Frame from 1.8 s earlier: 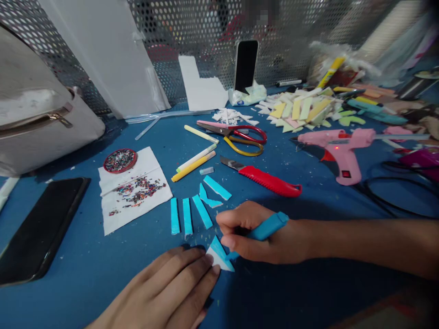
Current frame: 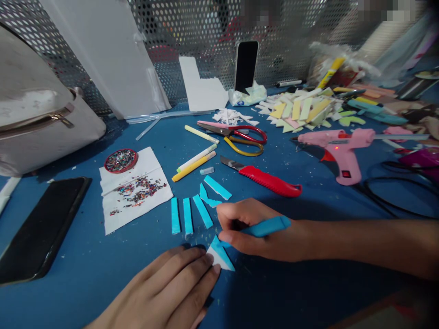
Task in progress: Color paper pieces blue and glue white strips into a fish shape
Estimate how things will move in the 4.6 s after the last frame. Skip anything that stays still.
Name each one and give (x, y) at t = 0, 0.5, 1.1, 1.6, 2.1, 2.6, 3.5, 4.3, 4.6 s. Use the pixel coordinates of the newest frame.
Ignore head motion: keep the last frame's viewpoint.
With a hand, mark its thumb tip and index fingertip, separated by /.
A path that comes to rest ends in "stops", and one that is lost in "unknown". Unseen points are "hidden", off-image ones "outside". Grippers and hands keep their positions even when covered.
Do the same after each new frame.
blue marker: (259, 230) (257, 220) (257, 224) (257, 214) (257, 214) (258, 219) (256, 221) (256, 227) (257, 226)
right hand: (219, 241)/(237, 238) (218, 231)/(237, 234) (218, 232)/(239, 233) (219, 222)/(242, 231) (217, 222)/(240, 231) (218, 230)/(241, 235) (218, 234)/(236, 232) stops

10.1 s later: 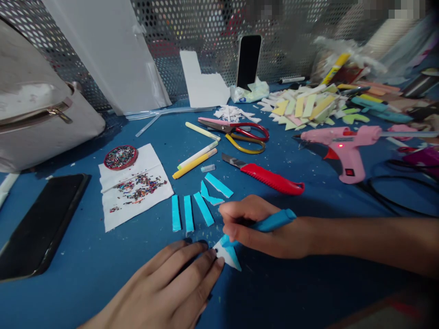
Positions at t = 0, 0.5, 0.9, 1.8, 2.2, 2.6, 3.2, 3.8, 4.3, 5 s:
blue marker: (264, 226) (264, 226) (262, 225) (262, 223) (262, 222) (262, 222) (264, 222) (269, 229) (267, 230) (274, 235)
right hand: (223, 236)/(245, 235) (223, 236)/(243, 235) (223, 235)/(241, 233) (222, 234)/(241, 235) (223, 232)/(243, 233) (222, 230)/(242, 233) (223, 231)/(244, 234) (225, 241)/(250, 241) (228, 241)/(247, 240) (231, 247)/(254, 249)

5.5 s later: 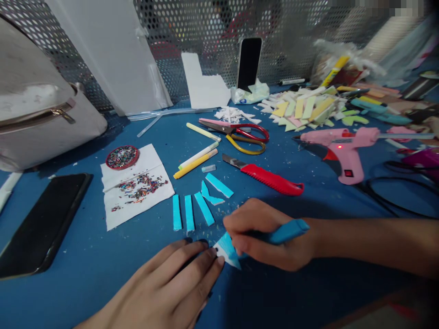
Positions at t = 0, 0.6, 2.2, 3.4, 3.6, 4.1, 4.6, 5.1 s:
blue marker: (276, 237) (271, 229) hidden (273, 221) stops

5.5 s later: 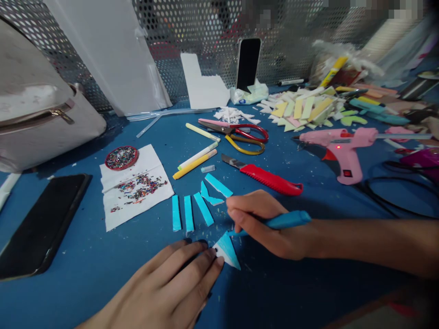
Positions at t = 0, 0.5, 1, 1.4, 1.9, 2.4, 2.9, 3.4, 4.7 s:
blue marker: (274, 223) (273, 221) (276, 220) (270, 225) (273, 222) (277, 221) (273, 226) (275, 234) (286, 245)
right hand: (234, 212)/(251, 229) (233, 213)/(250, 229) (233, 212)/(248, 228) (231, 215)/(248, 230) (232, 215)/(247, 231) (233, 213)/(246, 230) (232, 218)/(250, 232) (233, 240)/(255, 242) (242, 259)/(259, 262)

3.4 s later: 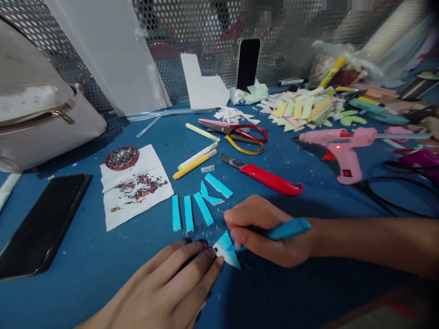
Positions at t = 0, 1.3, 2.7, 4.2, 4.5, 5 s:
blue marker: (275, 234) (285, 245) (283, 235) (284, 240) (282, 240) (284, 246)
right hand: (233, 239)/(255, 242) (242, 259)/(258, 261) (237, 246)/(255, 257) (238, 251)/(251, 259) (239, 252)/(254, 261) (243, 262)/(254, 266)

